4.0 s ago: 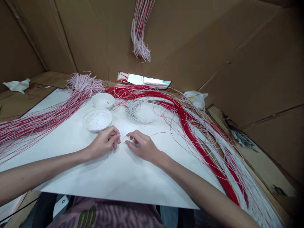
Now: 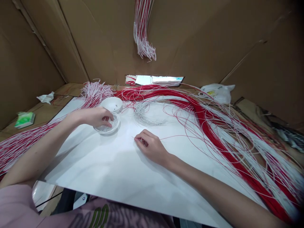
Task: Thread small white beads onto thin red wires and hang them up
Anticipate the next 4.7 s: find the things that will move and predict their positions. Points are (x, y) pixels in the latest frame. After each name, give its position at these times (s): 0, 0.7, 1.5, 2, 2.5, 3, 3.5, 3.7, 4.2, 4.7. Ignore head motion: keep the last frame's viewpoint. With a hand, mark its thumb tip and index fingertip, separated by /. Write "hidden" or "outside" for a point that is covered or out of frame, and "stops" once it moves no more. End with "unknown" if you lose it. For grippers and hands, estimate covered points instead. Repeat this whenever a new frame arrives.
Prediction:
left hand: (111, 125)/(111, 124) (105, 128)/(114, 120) (97, 127)/(101, 123) (98, 127)/(102, 124) (101, 127)/(104, 126) (112, 122)/(116, 118) (115, 119)/(118, 118) (116, 121)/(119, 120) (125, 106)/(125, 109) (117, 109)/(120, 111)

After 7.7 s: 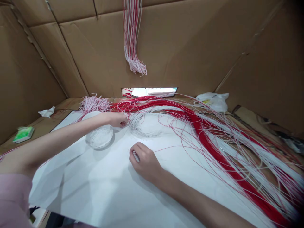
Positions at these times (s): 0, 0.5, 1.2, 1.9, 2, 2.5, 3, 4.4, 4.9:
left hand: (120, 126)/(122, 128) (120, 125)/(122, 128) (124, 127)/(125, 130) (102, 130)/(104, 133) (102, 129)/(104, 131) (105, 122)/(103, 124) unknown
right hand: (134, 152)/(132, 156) (133, 152)/(131, 156) (134, 153)/(131, 157) (136, 146)/(135, 149) (136, 146)/(135, 149) (136, 147)/(134, 150) (136, 144)/(136, 147) stops

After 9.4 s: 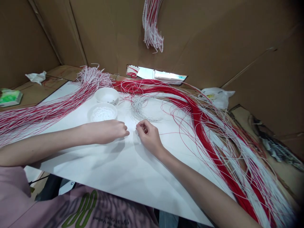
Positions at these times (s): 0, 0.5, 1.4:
left hand: (117, 132)/(119, 139) (112, 114)/(112, 116) (114, 128)/(112, 135)

